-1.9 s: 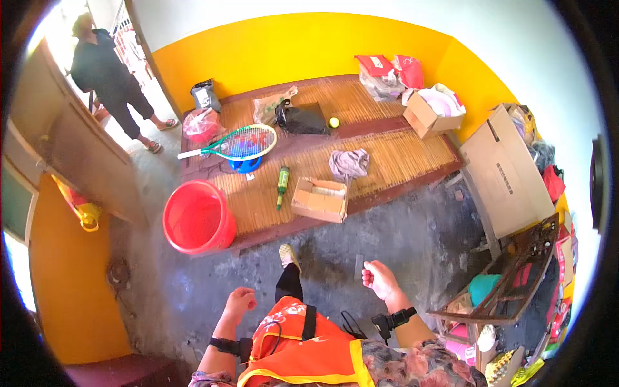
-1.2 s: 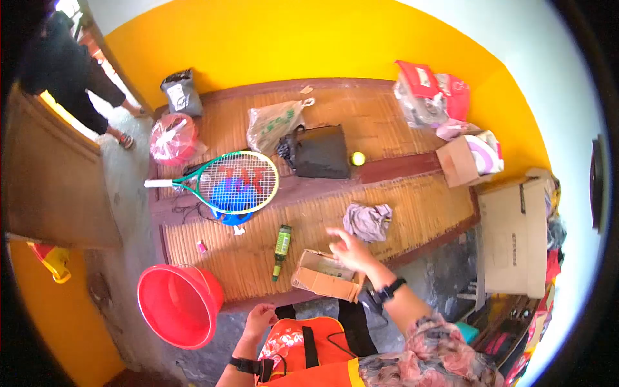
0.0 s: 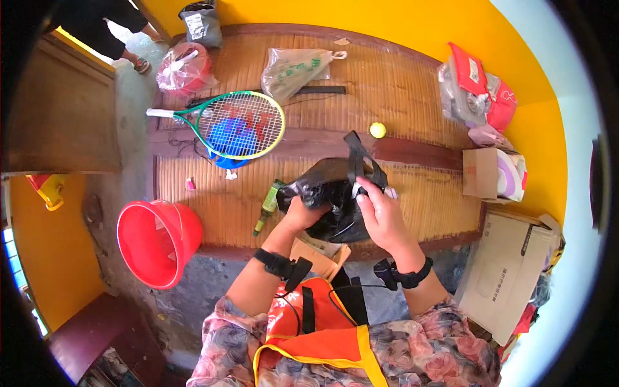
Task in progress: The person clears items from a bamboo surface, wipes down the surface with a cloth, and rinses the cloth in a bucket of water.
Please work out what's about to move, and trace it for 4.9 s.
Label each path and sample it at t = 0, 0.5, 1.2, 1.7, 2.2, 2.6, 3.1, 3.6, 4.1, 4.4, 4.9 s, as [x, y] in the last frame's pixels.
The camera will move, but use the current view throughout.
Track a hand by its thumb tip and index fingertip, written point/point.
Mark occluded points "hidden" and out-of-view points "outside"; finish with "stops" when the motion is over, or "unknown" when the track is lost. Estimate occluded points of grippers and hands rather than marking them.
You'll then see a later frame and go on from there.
black tote bag: [340, 193] [361, 230] [388, 209] [355, 207] [385, 240] [374, 287] [356, 281] [298, 275] [247, 384] outside outside
crumpled black plastic bag: [319, 193] [294, 243] [255, 310] [342, 322] [302, 272] [271, 315] [287, 320] [266, 330] outside outside outside
left hand: [329, 206]/[327, 190] [240, 236]/[238, 212] [205, 283]/[218, 274] [357, 296]/[369, 258] [362, 315]/[363, 307] [338, 335]/[353, 321] [267, 271]/[276, 246] [236, 294]/[251, 295] outside outside outside
right hand: [363, 198]/[361, 178] [390, 243]/[385, 213] [437, 244]/[446, 215] [415, 263]/[422, 236] [358, 241]/[357, 228] [357, 262]/[356, 247] [345, 286]/[341, 272] [358, 362]/[363, 316] [274, 379]/[252, 378] outside outside

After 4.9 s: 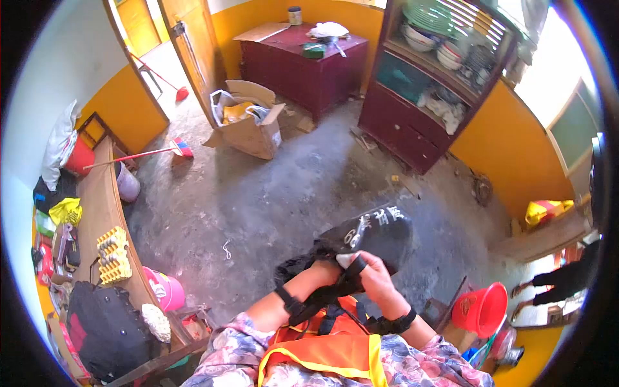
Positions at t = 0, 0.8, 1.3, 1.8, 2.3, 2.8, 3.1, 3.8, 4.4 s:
black tote bag: [372, 240] [271, 89] [232, 79] [242, 86] hidden hidden hidden hidden hidden
crumpled black plastic bag: [298, 271] [237, 101] [209, 90] [225, 100] hidden hidden hidden hidden hidden
left hand: [342, 279]/[341, 272] [280, 123]/[277, 109] [232, 105]/[231, 97] [258, 118]/[258, 120] [353, 232]/[357, 231] [403, 324]/[403, 322] [430, 373]/[428, 371] [437, 386]/[441, 382] [433, 381]/[438, 378]
right hand: [352, 256]/[345, 260] [288, 95]/[282, 94] [280, 101]/[281, 102] [312, 138]/[313, 139] [353, 327]/[360, 325] outside outside outside outside

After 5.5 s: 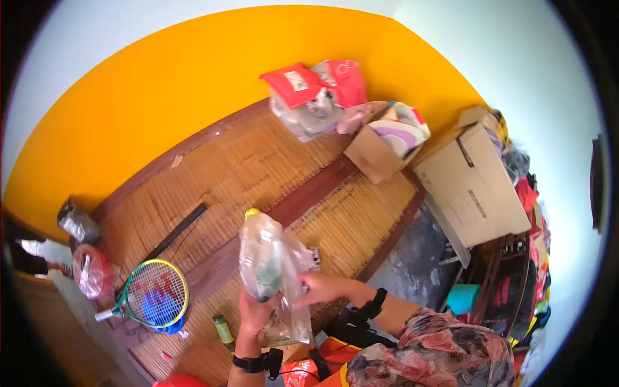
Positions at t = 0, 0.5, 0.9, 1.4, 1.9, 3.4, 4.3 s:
clear plastic bag with green print: [271, 266] [427, 165] [410, 121] [388, 134] [392, 130] stops
tennis ball on a string: [252, 214] [252, 214] [252, 214] [252, 214] [252, 214] [409, 166] [443, 224]
left hand: [285, 297]/[269, 275] [358, 249]/[340, 225] [381, 236]/[374, 229] [362, 244]/[357, 242] [277, 271]/[262, 271] [280, 233]/[281, 225] [431, 206]/[430, 199]
right hand: [297, 307]/[281, 283] [436, 173]/[435, 157] [420, 122]/[421, 116] [390, 144]/[390, 138] [280, 222]/[277, 210] [418, 157]/[403, 158] [452, 190]/[426, 192]

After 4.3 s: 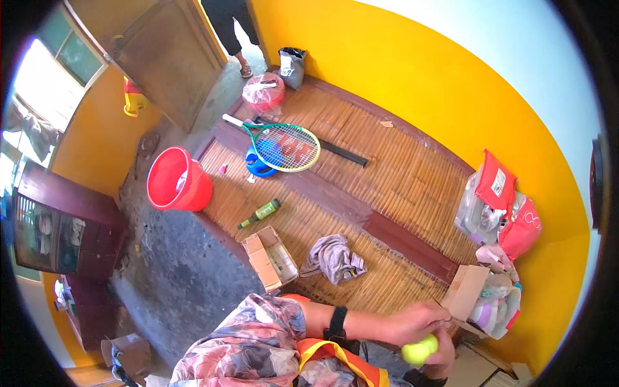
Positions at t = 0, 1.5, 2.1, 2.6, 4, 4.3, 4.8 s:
tennis ball on a string: [419, 349] hidden [474, 335] [546, 244] [326, 229] [343, 222] [326, 229]
left hand: [436, 324]/[441, 320] outside unknown

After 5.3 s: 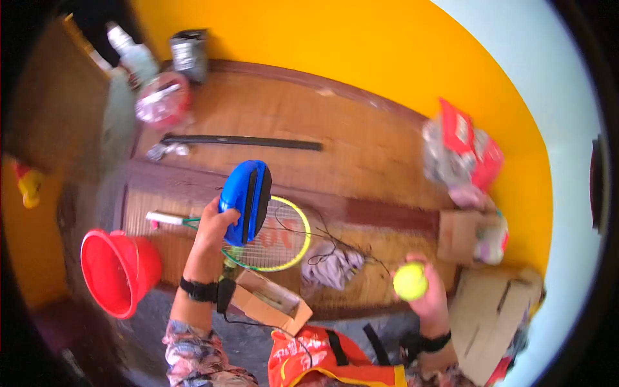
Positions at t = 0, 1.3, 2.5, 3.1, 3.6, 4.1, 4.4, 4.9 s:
tennis ball on a string: [410, 282] [518, 291] [501, 251] hidden hidden hidden hidden hidden
blue tennis trainer base: [245, 202] [503, 291] [503, 240] [494, 240] stops
green and yellow tennis racket: [269, 234] [269, 234] [269, 234] [269, 234] [269, 234] [256, 218] [255, 211] [393, 210]
left hand: [236, 213]/[237, 206] [501, 291]/[501, 288] [498, 283]/[499, 279] [471, 286]/[468, 283] [348, 291]/[345, 287] [265, 254]/[269, 254] [265, 235]/[261, 230] [348, 280]/[353, 258]
right hand: [428, 268]/[411, 262] [522, 284]/[515, 281] [502, 252]/[501, 248] [494, 249]/[494, 250] [476, 272]/[475, 269] [410, 305]/[408, 303] [417, 305]/[415, 303] [478, 281]/[484, 269]

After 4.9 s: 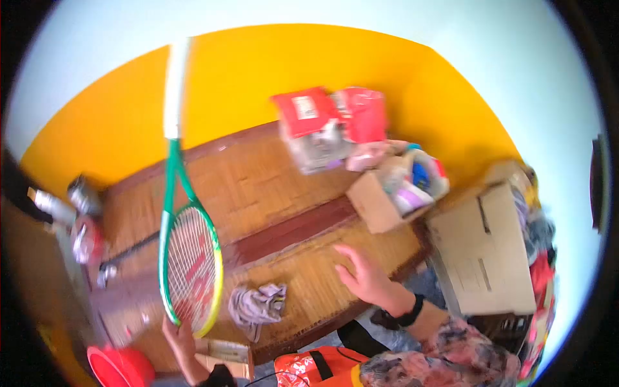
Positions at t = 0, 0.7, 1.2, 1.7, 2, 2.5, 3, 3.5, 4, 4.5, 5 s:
green and yellow tennis racket: [189, 253] [468, 202] [562, 231] [550, 240] [543, 231] [538, 232] [538, 232] hidden hidden hidden hidden
long black bar: [132, 250] [132, 250] [132, 250] [132, 250] [132, 250] [132, 250] [132, 250] [132, 250] [144, 241] [158, 252] [201, 268]
left hand: [187, 321]/[180, 304] [496, 229]/[516, 215] [479, 225]/[477, 217] [469, 230]/[467, 227] [460, 238]/[456, 234] [458, 248]/[450, 245] [335, 303]/[333, 300] [255, 302]/[246, 299] [215, 292]/[206, 283] [214, 292]/[206, 282] [226, 293]/[218, 289]
right hand: [341, 269]/[340, 252] [505, 289]/[507, 287] [534, 219]/[531, 226] [529, 194]/[524, 201] [517, 195]/[514, 198] [510, 199]/[508, 201] [430, 234]/[428, 229] [288, 284]/[285, 281] [186, 226]/[180, 217] [193, 246]/[200, 240] [286, 277]/[294, 275]

